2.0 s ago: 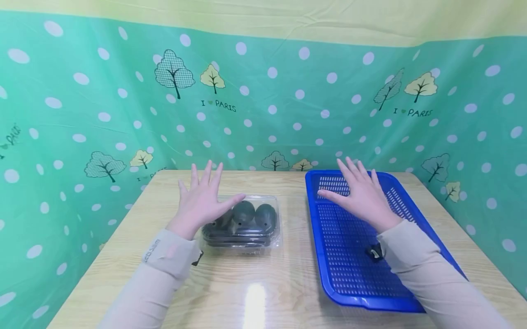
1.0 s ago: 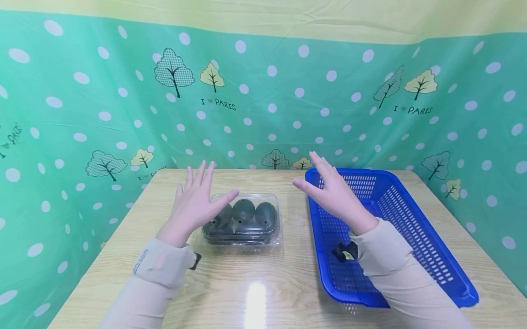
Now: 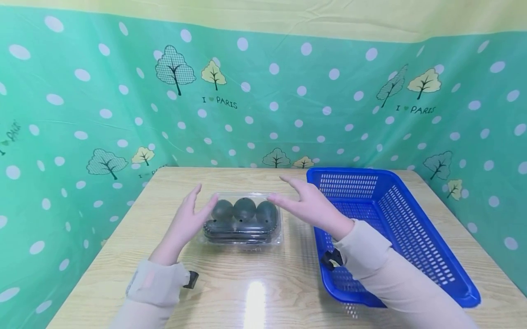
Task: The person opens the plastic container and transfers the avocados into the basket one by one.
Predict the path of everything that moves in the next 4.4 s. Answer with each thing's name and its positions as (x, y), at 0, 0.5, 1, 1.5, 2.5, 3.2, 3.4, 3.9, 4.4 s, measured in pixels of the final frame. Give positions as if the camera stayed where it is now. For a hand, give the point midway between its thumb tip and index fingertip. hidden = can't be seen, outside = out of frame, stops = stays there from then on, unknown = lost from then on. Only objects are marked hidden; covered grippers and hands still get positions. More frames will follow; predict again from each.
left hand: (201, 188) (195, 202) (195, 213) (196, 223) (198, 228) stops
right hand: (271, 185) (258, 198) (250, 218) (243, 234) (244, 241) (247, 242) (247, 242) (244, 249) (240, 237)

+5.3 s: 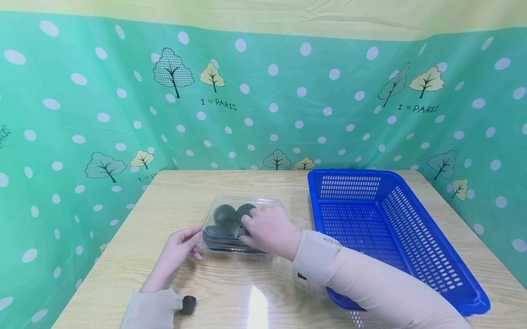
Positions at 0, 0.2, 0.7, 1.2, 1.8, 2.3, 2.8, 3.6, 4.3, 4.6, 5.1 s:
left hand: (197, 232) (197, 233) (196, 234) (196, 234) (197, 233) (197, 233) (197, 233) (201, 224) (203, 217) stops
right hand: (243, 236) (244, 243) (246, 237) (249, 232) (253, 209) (258, 183) (263, 169) (275, 159) (270, 175) (266, 188) (268, 194)

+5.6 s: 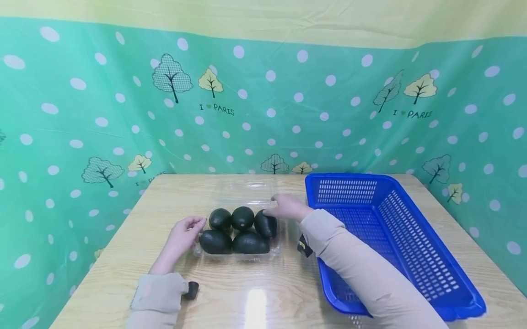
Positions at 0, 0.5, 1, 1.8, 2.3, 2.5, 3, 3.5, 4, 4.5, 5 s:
dark green avocado: (242, 218) (242, 218) (242, 218) (242, 218) (242, 219) (242, 219) (243, 219) (243, 219) (242, 215) (244, 212) (255, 209)
right hand: (264, 206) (263, 206) (254, 211) (240, 220) (237, 221) (236, 221) (233, 222) (235, 222) (233, 219) (236, 216) (248, 213)

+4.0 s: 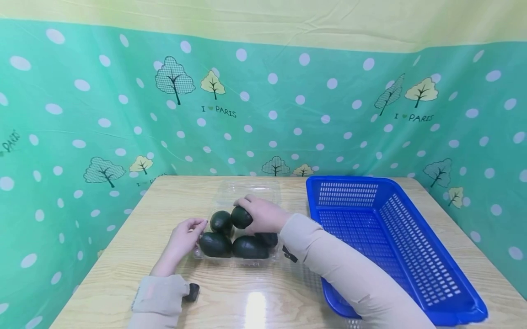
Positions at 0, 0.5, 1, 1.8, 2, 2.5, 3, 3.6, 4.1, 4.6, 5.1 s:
dark green avocado: (243, 217) (245, 214) (256, 211) (264, 195) (266, 190) (272, 178) (282, 174) (297, 178) (307, 182) (313, 186) (319, 190)
right hand: (234, 220) (237, 217) (249, 214) (256, 197) (258, 191) (265, 178) (276, 174) (292, 178) (301, 181) (308, 186) (315, 191)

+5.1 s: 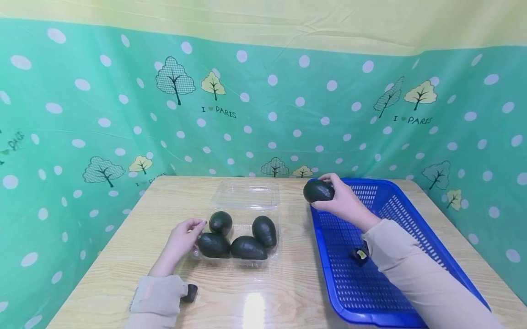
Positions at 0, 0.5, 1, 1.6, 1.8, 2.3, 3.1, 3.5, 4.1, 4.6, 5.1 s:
dark green avocado: (319, 191) (326, 195) (330, 204) (331, 218) (330, 222) (330, 225) (330, 225) (329, 225) (335, 227) stops
right hand: (314, 192) (321, 194) (325, 204) (323, 221) (323, 225) (323, 230) (322, 228) (323, 228) (323, 223) (322, 205) (320, 193)

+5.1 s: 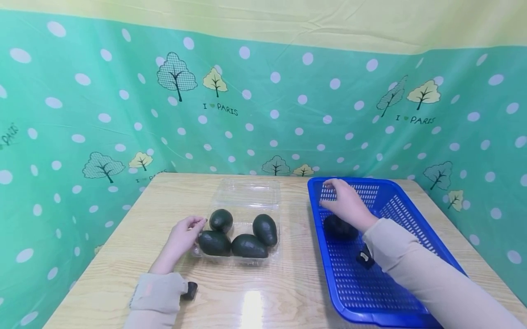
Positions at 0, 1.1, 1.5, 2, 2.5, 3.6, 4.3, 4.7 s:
right hand: (321, 192) (295, 179) (281, 184) (266, 194) (258, 202) (254, 220) (253, 223) (252, 227)

